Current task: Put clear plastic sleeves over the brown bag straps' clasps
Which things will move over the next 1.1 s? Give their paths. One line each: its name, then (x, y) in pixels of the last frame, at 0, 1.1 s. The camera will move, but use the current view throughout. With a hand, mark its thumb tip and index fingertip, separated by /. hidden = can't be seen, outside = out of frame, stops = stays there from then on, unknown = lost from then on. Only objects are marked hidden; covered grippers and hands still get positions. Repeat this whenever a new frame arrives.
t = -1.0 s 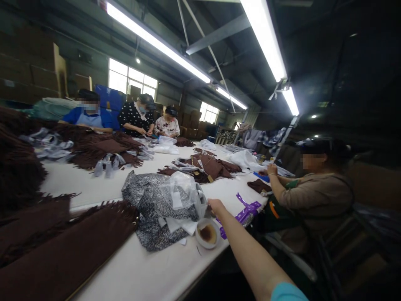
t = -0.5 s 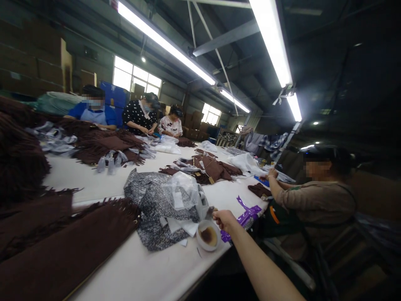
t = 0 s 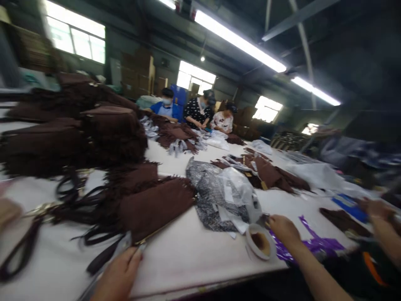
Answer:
clear plastic sleeve: (119, 253) outside
left hand: (138, 254)/(141, 263) (141, 272)/(147, 276)
right hand: (261, 219)/(260, 224) (144, 262)/(148, 267)

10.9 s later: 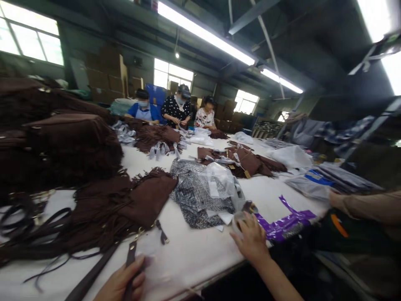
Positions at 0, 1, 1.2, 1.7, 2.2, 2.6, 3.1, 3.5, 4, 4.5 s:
clear plastic sleeve: hidden (161, 298) (157, 300) outside (159, 297) (156, 300) (155, 300) (154, 298) (156, 288) (154, 289)
right hand: (232, 230)/(235, 226) (161, 285)/(170, 291) (158, 291)/(165, 298) (159, 292)/(166, 300) (158, 287)/(162, 298) (155, 290)/(162, 299) (154, 287)/(156, 297) (149, 282)/(149, 285) (148, 264)/(154, 276) (139, 249)/(149, 259)

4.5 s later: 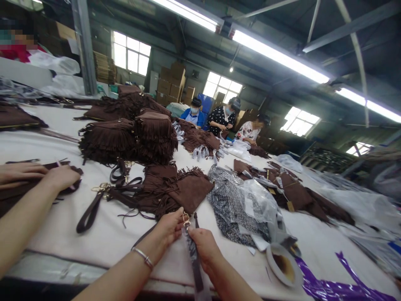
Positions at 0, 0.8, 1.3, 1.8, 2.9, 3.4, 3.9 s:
clear plastic sleeve: (197, 266) (192, 255) (178, 255) (170, 263) (166, 256) (166, 260) (161, 271)
left hand: (187, 211)/(186, 216) (190, 210)/(187, 215) (185, 210)/(186, 212) (188, 226)/(188, 238) (189, 226)/(185, 236) (180, 234)/(178, 250) (178, 234)/(178, 249)
right hand: (189, 228)/(194, 240) (187, 216)/(188, 222) (182, 223)/(179, 229) (183, 216)/(185, 217) (183, 218)/(186, 218) (184, 216)/(187, 219) (196, 225)/(194, 225)

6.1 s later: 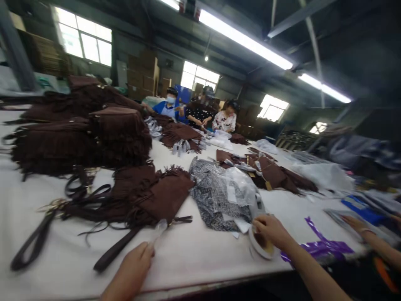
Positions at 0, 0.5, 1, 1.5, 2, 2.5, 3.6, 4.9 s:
brown fringed bag with wrist strap: (167, 196) (162, 201) (160, 202) (163, 201) (164, 203) (164, 204) (157, 206) (160, 206)
clear plastic sleeve: (155, 235) (152, 247) (152, 256) (157, 247) (135, 292) outside (145, 265) (144, 270)
left hand: (150, 245)/(151, 260) (148, 261)/(152, 264) (147, 264)/(149, 253) (148, 258)/(150, 266) (152, 252)/(151, 269) (146, 258)/(147, 269) (141, 272)/(142, 280) (139, 282)/(144, 285)
right hand: (252, 222)/(255, 230) (152, 246)/(152, 253) (155, 252)/(156, 254) (162, 251)/(157, 241) (160, 257)/(162, 233) (156, 259)/(155, 235) (146, 256)/(143, 263) (148, 263)/(146, 268)

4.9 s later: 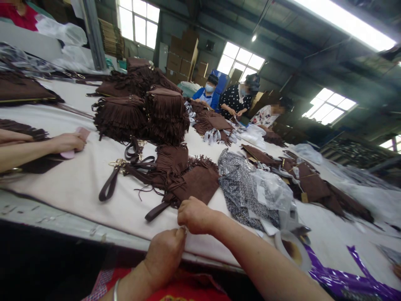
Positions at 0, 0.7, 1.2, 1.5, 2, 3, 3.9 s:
clear plastic sleeve: (184, 229) (189, 223) (179, 251) (180, 251) (179, 251) (175, 252) (170, 215)
left hand: (180, 236)/(182, 240) (184, 232)/(181, 241) (188, 227)/(191, 237) (196, 225)/(195, 235) (198, 224)/(192, 233) (197, 224)/(195, 235) (172, 217)/(172, 211)
right hand: (188, 226)/(186, 228) (204, 216)/(202, 226) (195, 217)/(198, 228) (196, 217)/(198, 228) (194, 217)/(197, 230) (194, 217)/(196, 230) (207, 225)/(208, 225)

